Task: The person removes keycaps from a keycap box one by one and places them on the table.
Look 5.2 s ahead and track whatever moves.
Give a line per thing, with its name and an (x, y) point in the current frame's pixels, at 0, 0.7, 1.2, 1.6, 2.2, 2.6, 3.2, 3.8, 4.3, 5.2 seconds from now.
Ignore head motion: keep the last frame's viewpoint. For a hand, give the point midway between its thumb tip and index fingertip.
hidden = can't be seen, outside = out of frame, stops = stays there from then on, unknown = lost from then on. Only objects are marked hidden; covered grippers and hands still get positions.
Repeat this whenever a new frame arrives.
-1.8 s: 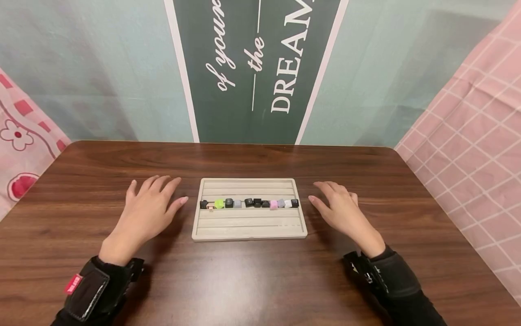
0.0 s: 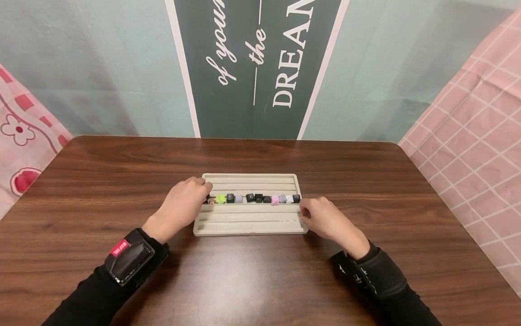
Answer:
black keycap: (208, 198) (209, 196) (207, 194) (204, 197) (204, 209) (203, 222) hidden hidden hidden hidden
left hand: (206, 194) (207, 194) (204, 190) (200, 195) (198, 212) (200, 226) (199, 249) (198, 252) (198, 244) (198, 242)

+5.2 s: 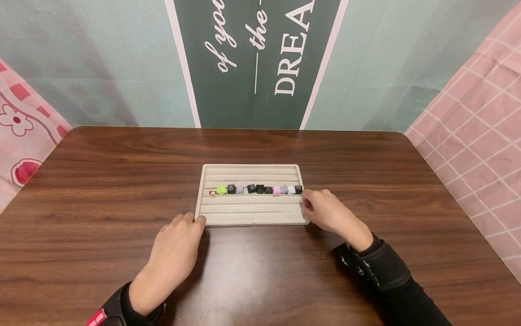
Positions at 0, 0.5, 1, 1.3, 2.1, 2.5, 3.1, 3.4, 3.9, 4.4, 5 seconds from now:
left hand: (198, 234) (193, 225) (200, 204) (205, 196) (213, 189) (213, 191) (212, 193) stops

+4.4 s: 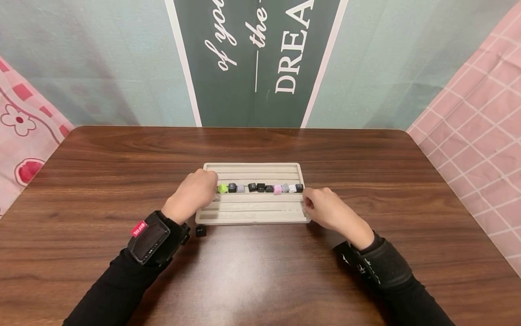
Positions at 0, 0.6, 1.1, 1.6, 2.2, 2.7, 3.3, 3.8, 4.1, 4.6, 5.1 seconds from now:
left hand: (216, 195) (216, 194) (211, 198) (211, 209) (214, 219) (217, 228) (217, 232) stops

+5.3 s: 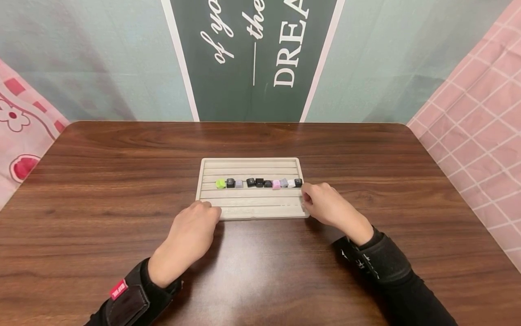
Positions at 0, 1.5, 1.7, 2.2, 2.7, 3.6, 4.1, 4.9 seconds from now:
left hand: (212, 226) (209, 226) (209, 226) (212, 226) (209, 227) (203, 226) (206, 226) (201, 222)

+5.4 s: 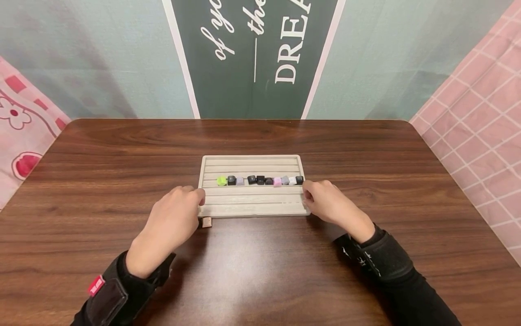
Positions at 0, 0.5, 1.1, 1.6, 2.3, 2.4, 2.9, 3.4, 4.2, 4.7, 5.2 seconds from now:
left hand: (198, 211) (209, 200) (211, 188) (215, 184) (222, 178) (222, 179) (217, 178) (219, 178) (220, 178) stops

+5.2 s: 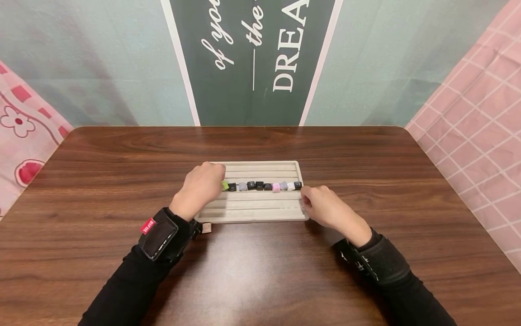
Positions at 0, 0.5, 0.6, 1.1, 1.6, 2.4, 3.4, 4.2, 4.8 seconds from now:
left hand: (222, 185) (224, 183) (224, 183) (228, 184) (228, 184) (222, 189) (222, 217) (223, 226) (222, 226)

